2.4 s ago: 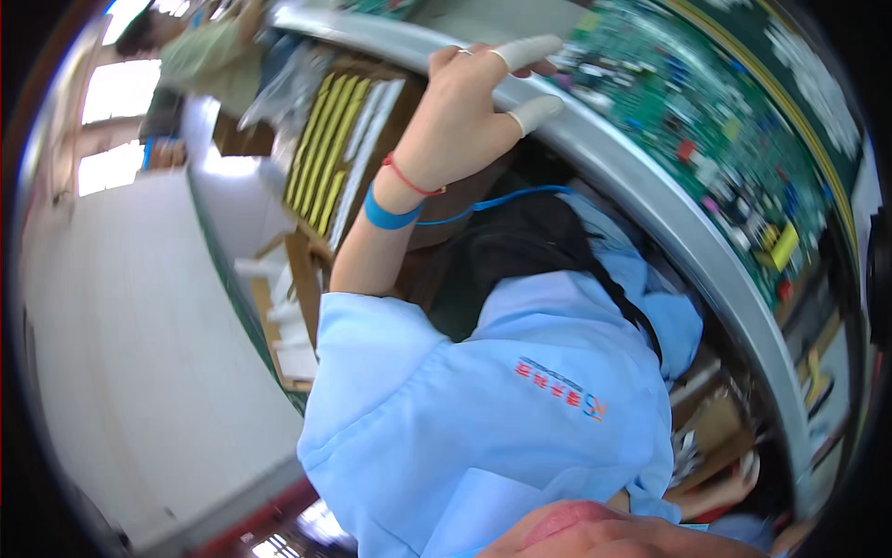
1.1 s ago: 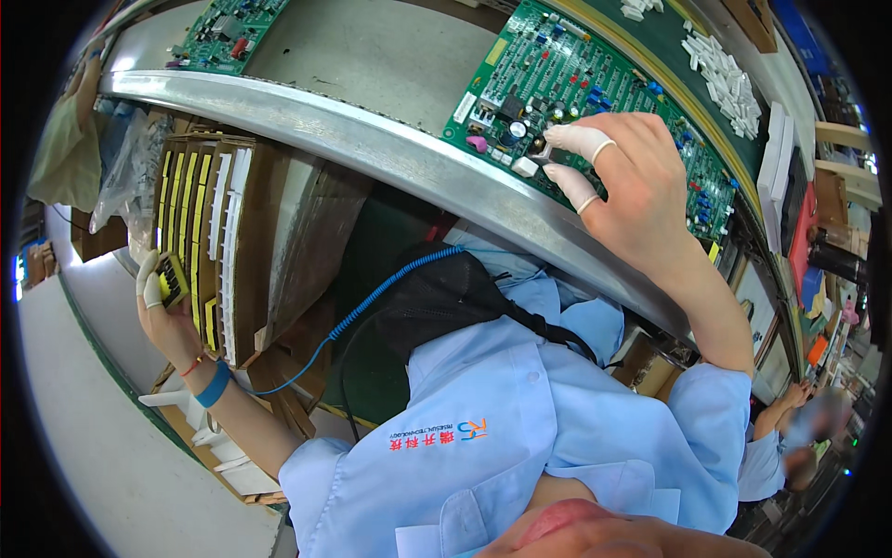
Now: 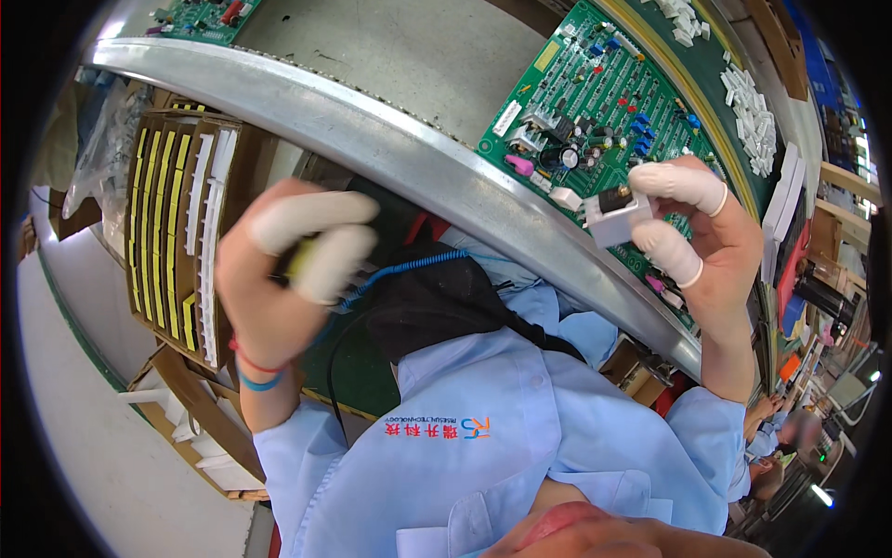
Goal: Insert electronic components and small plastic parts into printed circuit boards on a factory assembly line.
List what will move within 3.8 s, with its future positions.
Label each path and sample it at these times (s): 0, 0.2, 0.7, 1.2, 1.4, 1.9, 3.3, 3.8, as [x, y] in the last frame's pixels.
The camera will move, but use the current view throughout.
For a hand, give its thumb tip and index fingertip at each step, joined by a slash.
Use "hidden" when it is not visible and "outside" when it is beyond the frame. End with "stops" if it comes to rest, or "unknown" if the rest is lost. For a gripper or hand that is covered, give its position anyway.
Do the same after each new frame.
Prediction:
yellow and black transformer: [304, 259] [467, 259] [437, 238] [401, 213] [402, 221] [486, 250] [460, 201] [459, 194]
aluminium heatsink with black transistor: [617, 215] [597, 254] [598, 252] [599, 177] [583, 181] [573, 192] [586, 188] [582, 184]
left hand: [358, 242]/[355, 212] [484, 275]/[525, 237] [503, 282]/[552, 236] [416, 277]/[398, 139] [418, 291]/[394, 143] [501, 288]/[533, 193] [480, 262]/[474, 148] [485, 263]/[474, 138]
right hand: [626, 233]/[636, 181] [613, 283]/[620, 221] [623, 277]/[640, 231] [611, 201]/[623, 170] [600, 203]/[606, 173] [593, 211]/[602, 177] [606, 203]/[603, 165] [608, 198]/[605, 165]

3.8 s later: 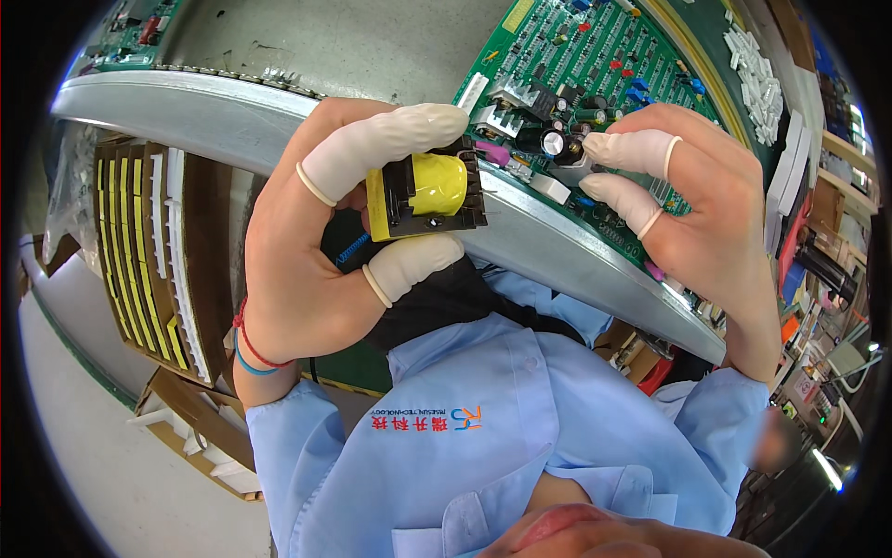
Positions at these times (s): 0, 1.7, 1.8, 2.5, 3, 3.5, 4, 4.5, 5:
green printed circuit board: [571, 84] [571, 84] [571, 84] [571, 84] [571, 84] [571, 84] [571, 84] [571, 84] [624, 106]
green printed circuit board: [686, 112] [686, 112] [686, 112] [686, 112] [686, 112] [686, 112] [686, 112] [686, 112] [710, 228]
yellow and black transformer: [425, 193] [426, 181] [434, 177] [709, 228] [651, 197] [677, 227] stops
aluminium heatsink with black transistor: [574, 160] [558, 162] [548, 159] [696, 277] [696, 277] [696, 277] hidden hidden hidden
left hand: [460, 278]/[436, 128] [454, 247]/[430, 110] [447, 248]/[420, 107] [585, 191]/[740, 125] [553, 148]/[684, 85] [594, 159]/[649, 110] [663, 295]/[571, 213] outside outside
right hand: [608, 184]/[605, 148] [592, 201]/[583, 160] [595, 201]/[589, 157] [771, 265]/[790, 237] unknown

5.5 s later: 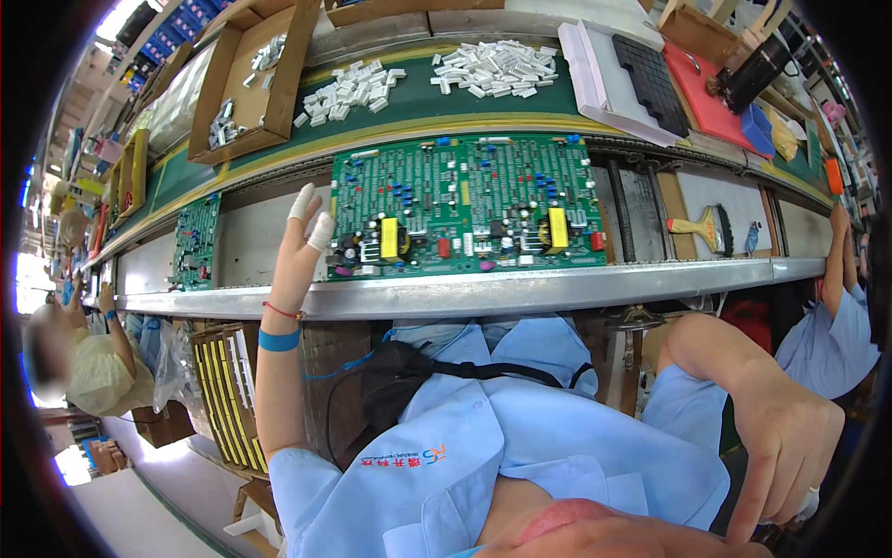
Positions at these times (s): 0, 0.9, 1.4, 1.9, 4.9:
green printed circuit board: [397, 209] [584, 196] [747, 203] stops
green printed circuit board: [534, 202] [690, 203] [788, 198] stops
green printed circuit board: [195, 243] [195, 243] [195, 243] [195, 243] [293, 222]
left hand: [323, 214]/[307, 187] [573, 228]/[542, 166] [362, 451]/[395, 451] outside/[294, 525] [228, 245]/[215, 234]
right hand: [778, 515]/[782, 486] [539, 295]/[532, 279] [592, 260]/[613, 263] [610, 256]/[629, 259] [755, 557]/[745, 545]

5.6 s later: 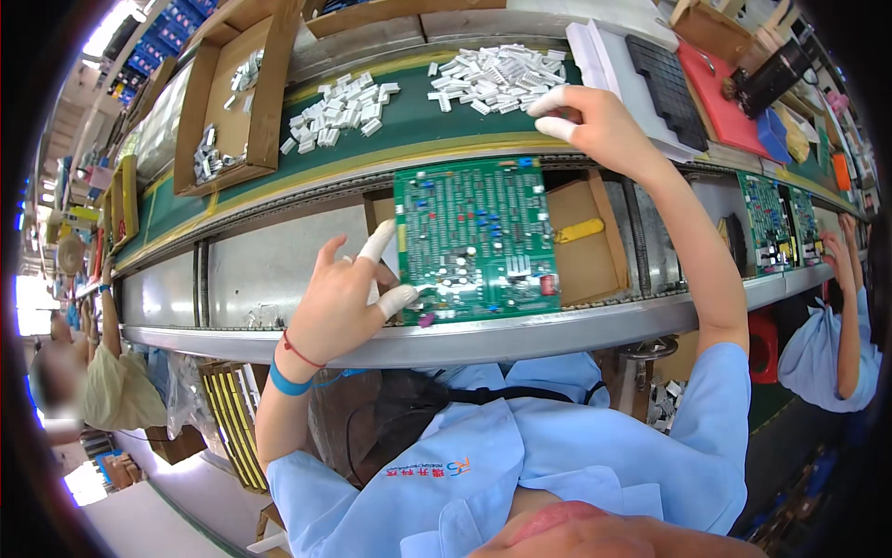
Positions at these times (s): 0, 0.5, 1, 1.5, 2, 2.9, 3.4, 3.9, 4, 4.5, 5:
white plastic connector: hidden [446, 100] [392, 136] [368, 219] [408, 282] [411, 292] stops
small finned aluminium heatsink: hidden hidden hidden hidden hidden hidden [206, 156] [210, 137] [211, 133] [358, 219] [369, 253]
black box-shaped relay: hidden hidden hidden hidden hidden hidden hidden hidden [644, 133] [466, 255] [439, 274]
left hand: [402, 286]/[388, 226] [450, 103]/[425, 104] [392, 147]/[386, 138] [373, 224]/[372, 227] [402, 287]/[390, 296] [344, 240]/[327, 249] [207, 171]/[206, 159] [207, 146]/[208, 134] [208, 141]/[208, 127] [338, 225]/[345, 203] [353, 259]/[358, 223]
right hand: [542, 121]/[539, 116] [498, 107]/[493, 103] [461, 158]/[460, 151] [454, 169]/[458, 164] [663, 89]/[660, 65] [687, 128]/[679, 111] [689, 133]/[682, 112] [688, 131]/[685, 111] [652, 140]/[646, 118] [483, 262]/[465, 235] [452, 279]/[449, 271]

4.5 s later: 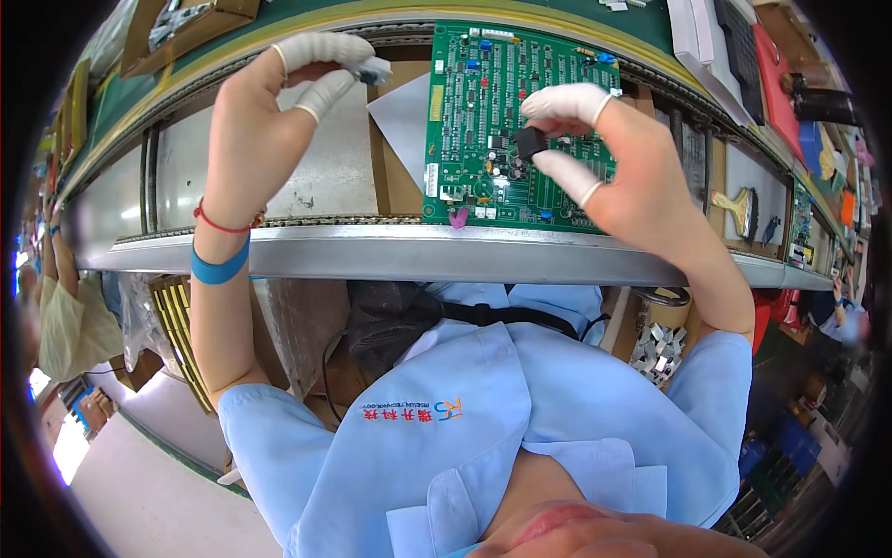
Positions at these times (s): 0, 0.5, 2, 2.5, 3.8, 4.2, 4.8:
small finned aluminium heatsink: [372, 71] [382, 118] [450, 198] stops
black box-shaped relay: [530, 142] [474, 161] stops
black cylindrical capacitor: hidden hidden hidden hidden hidden [522, 115] [497, 178]
left hand: [339, 78]/[355, 48] [354, 126]/[375, 74] [400, 49]/[433, 18] outside outside outside outside
right hand: [547, 158]/[537, 117] [492, 170]/[491, 159] [624, 122]/[625, 89] [617, 9]/outside unknown

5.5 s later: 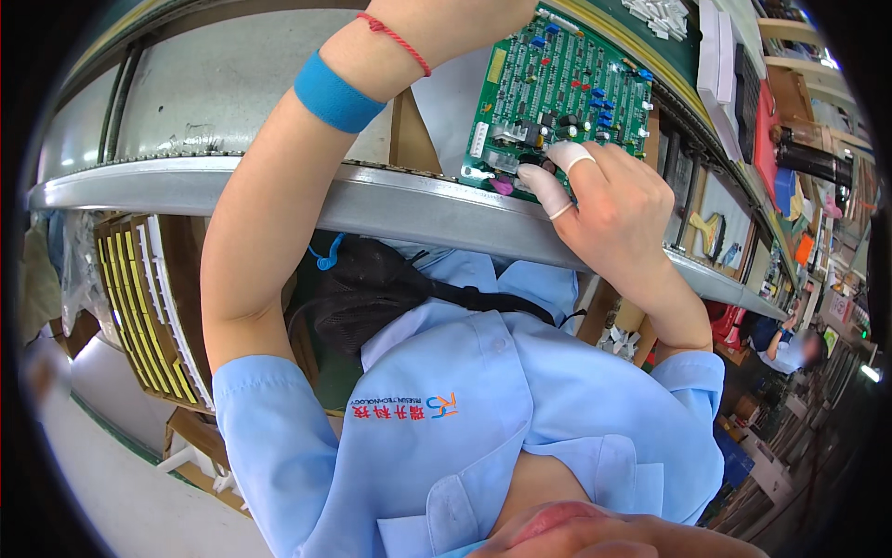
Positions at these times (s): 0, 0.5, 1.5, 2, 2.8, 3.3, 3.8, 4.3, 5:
aluminium heatsink with black transistor: hidden hidden hidden hidden [715, 186] [652, 167] [565, 171] stops
yellow and black transformer: hidden hidden hidden hidden hidden hidden hidden [97, 229] [322, 210]
left hand: outside [549, 171]/[568, 165] [498, 108]/[524, 56] [534, 90]/[565, 59] [119, 272]/[119, 263] [137, 213]/[129, 208] [107, 235]/[102, 232] [71, 228]/[79, 189] [329, 292]/[313, 137]
right hand: [531, 178]/[557, 156] [668, 84]/[673, 89] unknown

